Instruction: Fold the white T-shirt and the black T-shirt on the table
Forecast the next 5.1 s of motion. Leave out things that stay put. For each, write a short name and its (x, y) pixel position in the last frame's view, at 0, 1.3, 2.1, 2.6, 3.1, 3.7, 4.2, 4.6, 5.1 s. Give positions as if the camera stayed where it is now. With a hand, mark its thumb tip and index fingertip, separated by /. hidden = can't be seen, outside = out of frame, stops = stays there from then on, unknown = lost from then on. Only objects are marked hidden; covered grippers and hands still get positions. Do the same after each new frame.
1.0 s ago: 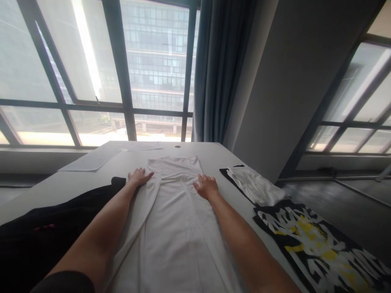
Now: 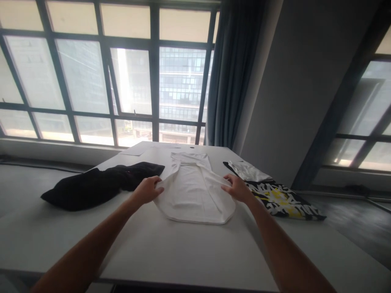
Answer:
left hand: (163, 189)/(162, 187) (167, 212)/(175, 206) (167, 207)/(172, 208) (167, 207)/(167, 210) (168, 184)/(165, 179) (167, 187)/(168, 175) (166, 192)/(167, 186) stops
right hand: (223, 186)/(222, 181) (216, 216)/(206, 202) (233, 222)/(220, 206) (230, 214)/(229, 212) (213, 184)/(215, 186) (214, 181)/(210, 181) (213, 188)/(212, 180) (209, 180)/(212, 178) (218, 186)/(215, 184)

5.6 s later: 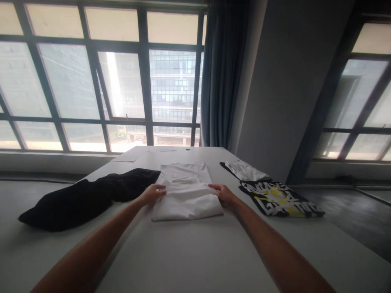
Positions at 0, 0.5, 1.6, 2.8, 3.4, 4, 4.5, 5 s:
right hand: (213, 196)/(209, 185) (215, 188)/(211, 181) (215, 200)/(214, 197) (216, 206)/(209, 198) (221, 173)/(218, 180) (210, 186)/(208, 177) (193, 200)/(191, 193) (211, 194)/(218, 193)

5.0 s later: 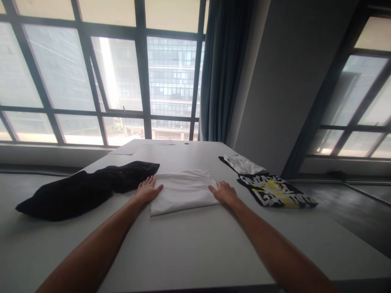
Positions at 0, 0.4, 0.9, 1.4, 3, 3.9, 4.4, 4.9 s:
white T-shirt: (183, 192) (184, 192) (186, 195) (188, 196) (190, 191) (198, 194) stops
black garment with yellow and white print: (276, 190) (276, 190) (276, 190) (276, 190) (276, 190) (260, 183) (252, 171) (247, 162)
right hand: (210, 186)/(217, 185) (212, 192)/(218, 194) (215, 194)/(215, 192) (206, 178)/(205, 187) (202, 166)/(203, 165) (251, 177)/(252, 176) unknown

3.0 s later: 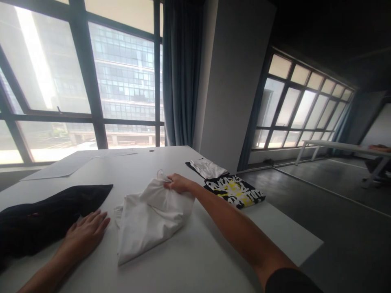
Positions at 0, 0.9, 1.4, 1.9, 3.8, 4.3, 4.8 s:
white T-shirt: (153, 216) (163, 216) (163, 216) (163, 216) (237, 210) (222, 223) (211, 250)
black garment with yellow and white print: (235, 191) (223, 188) (216, 176) (211, 166) (209, 169) stops
right hand: (165, 182)/(167, 179) (215, 184)/(216, 183) unknown

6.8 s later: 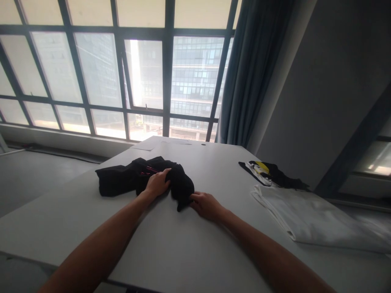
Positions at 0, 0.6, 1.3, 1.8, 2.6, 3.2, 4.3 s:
black T-shirt with pink print: (150, 177) (183, 181) (184, 176) (184, 180) (176, 182) (178, 183) (188, 176)
left hand: (169, 181)/(171, 169) (171, 202)/(180, 187) (164, 168)/(166, 169) (170, 173)/(166, 172) (195, 200)/(198, 182) (177, 184)/(182, 176) (159, 168)/(164, 166)
right hand: (192, 204)/(188, 203) (249, 182)/(248, 174) (224, 180)/(224, 177) (237, 173)/(242, 174) (205, 188)/(199, 171) (214, 177)/(218, 181) (255, 172)/(254, 169)

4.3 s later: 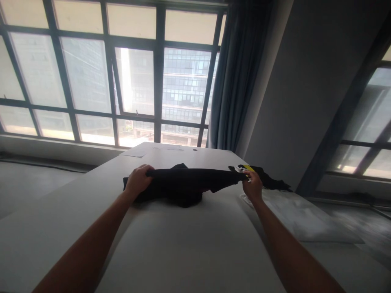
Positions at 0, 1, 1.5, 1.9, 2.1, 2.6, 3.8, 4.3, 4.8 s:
black T-shirt with pink print: (180, 183) (185, 203) (185, 205) (191, 205) (197, 206) (191, 213) (187, 210) stops
left hand: (151, 176)/(156, 173) (164, 176)/(164, 170) (173, 205)/(183, 199) (169, 202)/(171, 196) (154, 195)/(152, 194) (164, 196)/(166, 186) (143, 188)/(148, 182) (148, 193)/(144, 187) (145, 197)/(151, 190)
right hand: (243, 176)/(242, 173) (205, 183)/(199, 184) unknown

